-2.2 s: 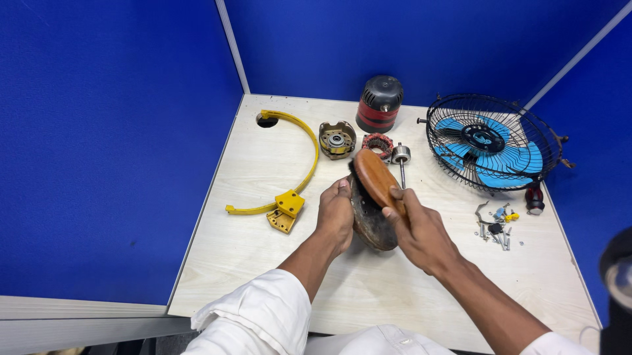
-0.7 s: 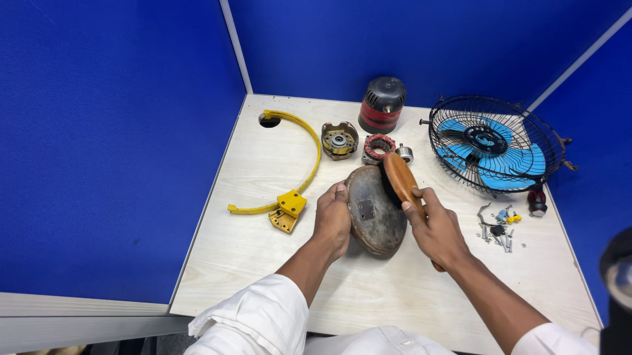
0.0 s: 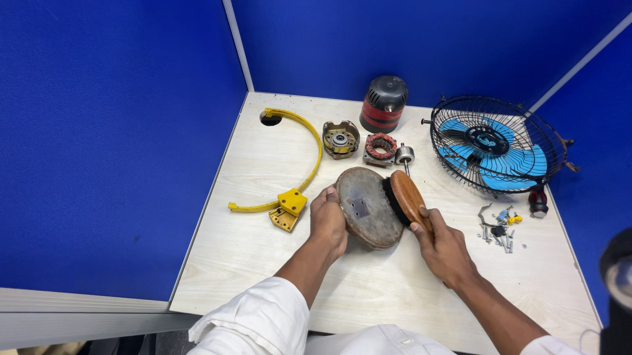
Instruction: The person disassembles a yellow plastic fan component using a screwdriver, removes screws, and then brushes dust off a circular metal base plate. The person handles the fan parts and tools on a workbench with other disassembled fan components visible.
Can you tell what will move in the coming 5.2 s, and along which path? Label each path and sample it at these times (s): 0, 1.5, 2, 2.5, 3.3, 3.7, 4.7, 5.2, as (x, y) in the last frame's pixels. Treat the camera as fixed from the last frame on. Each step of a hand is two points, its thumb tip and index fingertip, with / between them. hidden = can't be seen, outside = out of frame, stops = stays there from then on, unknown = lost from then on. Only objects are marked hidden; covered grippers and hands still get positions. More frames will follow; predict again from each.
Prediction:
round gray metal base plate: (369, 208) (364, 194) (367, 200) (364, 205) (370, 204) (369, 207) (368, 205) (379, 204)
wooden brush with black bristles: (409, 203) (382, 215) (406, 204) (377, 194) (377, 215) (384, 180) (372, 205) (403, 169)
left hand: (329, 188)/(348, 185) (328, 173)/(343, 171) (328, 179)/(342, 179) (330, 183)/(345, 180) (330, 182)/(346, 179) (331, 184)/(349, 181) (330, 182)/(346, 177) (353, 175)/(371, 175)
right hand: (411, 225)/(418, 214) (392, 245)/(395, 231) (411, 223)/(416, 211) (385, 218)/(390, 205) (393, 245)/(392, 224) (390, 202)/(396, 191) (384, 237)/(384, 215) (412, 189)/(416, 181)

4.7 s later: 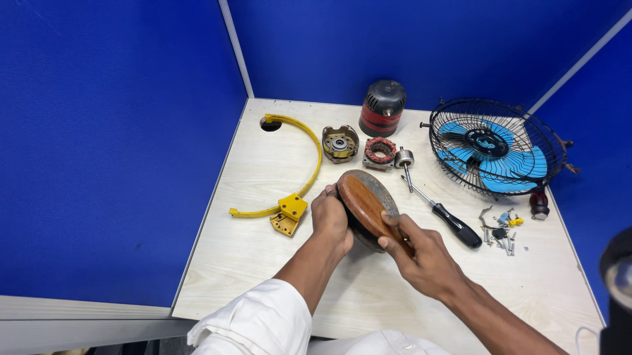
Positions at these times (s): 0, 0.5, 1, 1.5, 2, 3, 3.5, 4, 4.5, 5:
round gray metal base plate: (367, 209) (377, 208) (379, 212) (381, 208) (383, 203) (380, 206) (380, 206) (378, 207) (371, 207) (362, 204)
wooden brush with black bristles: (370, 210) (402, 173) (382, 175) (401, 171) (419, 181) (414, 186) (402, 172) (402, 175) (411, 218) (392, 231)
left hand: (329, 187)/(345, 182) (352, 179)/(369, 179) (358, 177)/(375, 178) (358, 180)/(373, 181) (363, 178)/(377, 178) (358, 181)/(372, 180) (363, 181)/(376, 178) (358, 186)/(370, 183) (348, 186)/(359, 186) (333, 185)/(347, 183)
right hand: (383, 241)/(383, 219) (410, 193)/(414, 185) (399, 203)/(401, 184) (414, 195)/(417, 185) (429, 200)/(431, 193) (422, 203)/(424, 200) (413, 200)/(417, 186) (413, 202)/(416, 190) (416, 234)/(421, 228) (406, 259)/(408, 247)

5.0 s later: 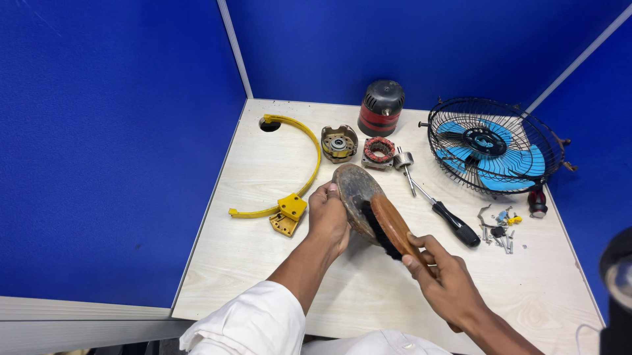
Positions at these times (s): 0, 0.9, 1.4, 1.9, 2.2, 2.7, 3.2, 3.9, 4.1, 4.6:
round gray metal base plate: (361, 202) (368, 202) (373, 168) (375, 213) (368, 206) (375, 201) (380, 204) stops
wooden brush with black bristles: (391, 229) (404, 202) (447, 203) (414, 208) (403, 215) (375, 205) (410, 204) (379, 202) (384, 187) (411, 213)
left hand: (332, 184)/(346, 182) (337, 189)/(346, 185) (373, 193)/(367, 173) (359, 244)/(377, 242) (354, 223)/(326, 186) (356, 209)/(344, 179) (364, 209)/(348, 179) stops
right hand: (405, 256)/(407, 245) (415, 220)/(418, 211) (457, 224)/(454, 216) (429, 228)/(433, 217) (418, 238)/(420, 223) (387, 230)/(392, 215) (420, 223)/(424, 213) (392, 226)/(396, 211) (394, 210)/(400, 198) (424, 234)/(429, 224)

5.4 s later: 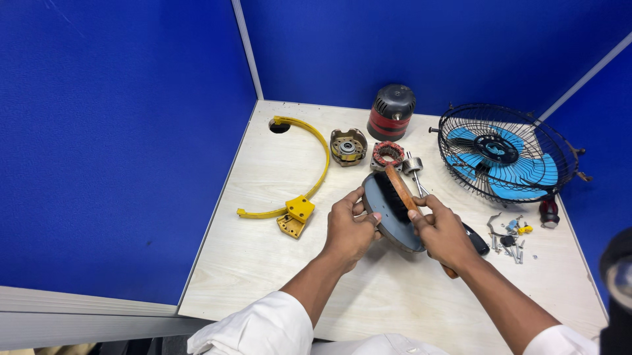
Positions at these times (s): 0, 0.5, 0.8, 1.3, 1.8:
round gray metal base plate: (394, 212) (396, 212) (395, 209) (387, 198) (398, 225)
wooden brush with black bristles: (399, 194) (425, 224) (417, 221) (427, 201) (465, 192)
left hand: (378, 215)/(365, 186) (381, 212)/(366, 185) (383, 210)/(367, 183) (370, 213)/(360, 178) (363, 198)/(383, 191)
right hand: (412, 214)/(414, 209) (438, 241)/(442, 236) (429, 240)/(432, 237) (445, 215)/(437, 221) (482, 209)/(468, 212)

